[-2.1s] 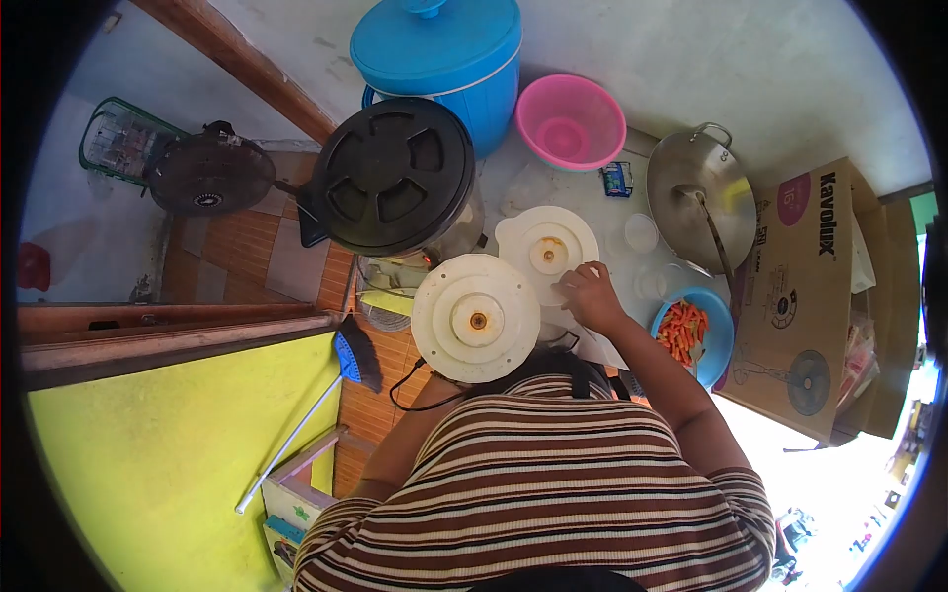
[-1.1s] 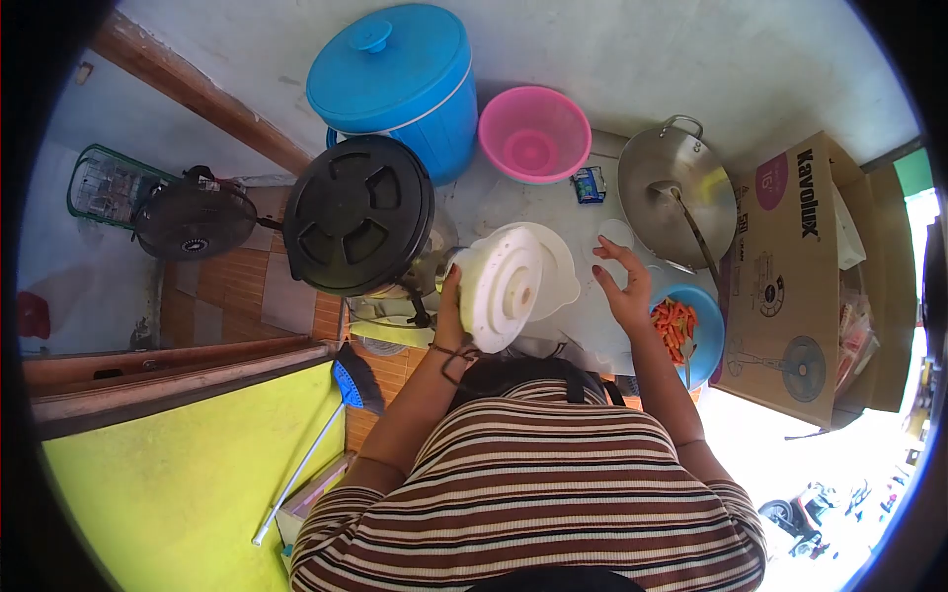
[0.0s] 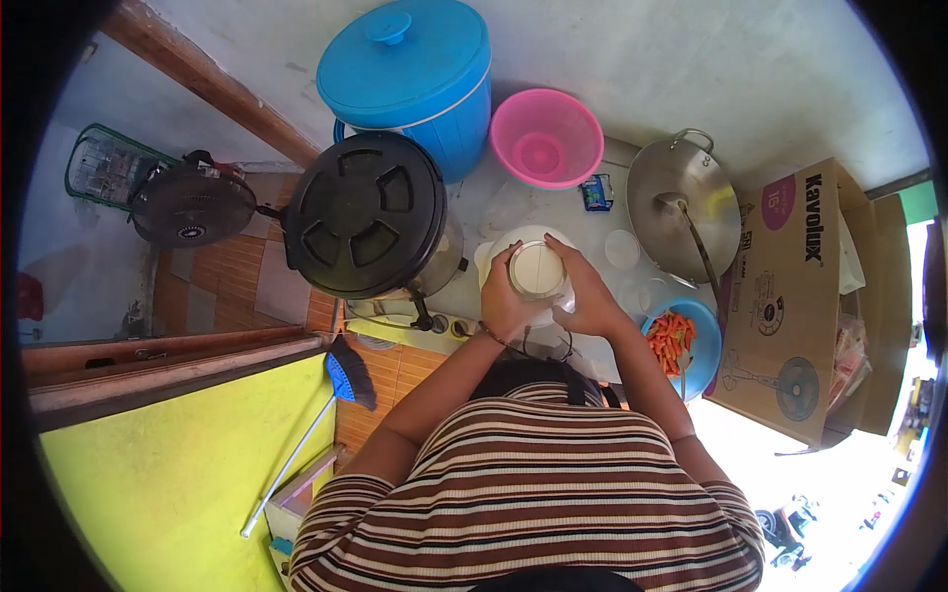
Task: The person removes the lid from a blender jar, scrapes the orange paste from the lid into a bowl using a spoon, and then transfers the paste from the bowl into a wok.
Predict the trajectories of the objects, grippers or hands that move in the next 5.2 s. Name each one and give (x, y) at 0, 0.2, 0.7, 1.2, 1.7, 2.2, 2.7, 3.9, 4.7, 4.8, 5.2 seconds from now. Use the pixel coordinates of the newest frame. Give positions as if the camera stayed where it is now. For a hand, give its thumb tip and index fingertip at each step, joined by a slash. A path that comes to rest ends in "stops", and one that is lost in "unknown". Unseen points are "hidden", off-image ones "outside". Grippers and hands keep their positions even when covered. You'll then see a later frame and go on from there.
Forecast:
left hand: (560, 295)/(515, 247) (561, 304)/(516, 242) (524, 335)/(471, 278) (528, 327)/(479, 266) (524, 307)/(506, 243) (526, 267)/(531, 239) stops
right hand: (550, 305)/(552, 237) (536, 305)/(537, 234) (524, 300)/(528, 243) (524, 303)/(540, 237) (544, 304)/(557, 248) (530, 258)/(531, 244) stops

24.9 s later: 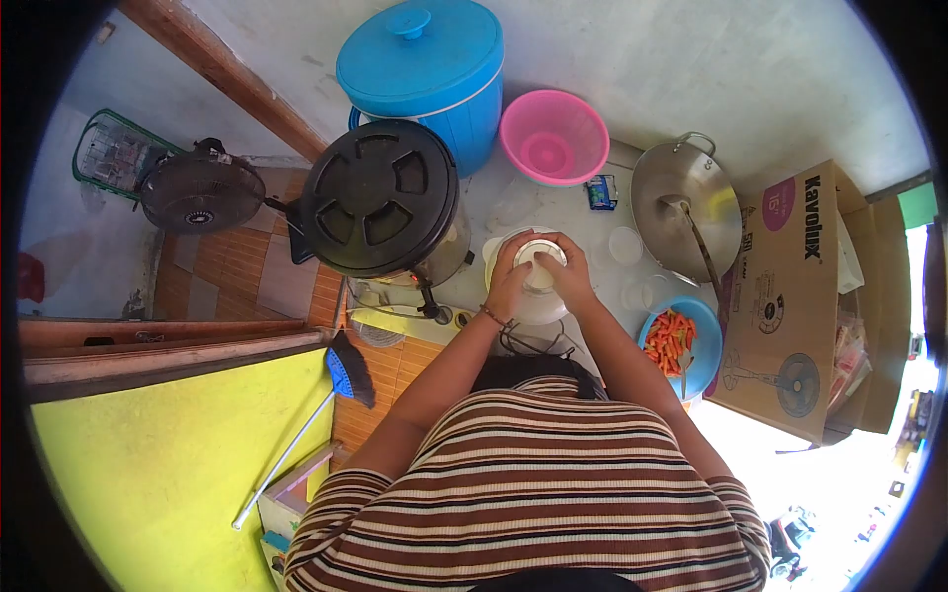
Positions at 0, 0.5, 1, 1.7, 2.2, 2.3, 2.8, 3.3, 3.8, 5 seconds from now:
white chopper motor unit: (539, 272) (539, 272) (539, 272) (539, 272) (539, 272) (539, 272) (539, 273) (538, 272) (536, 271) (563, 261)

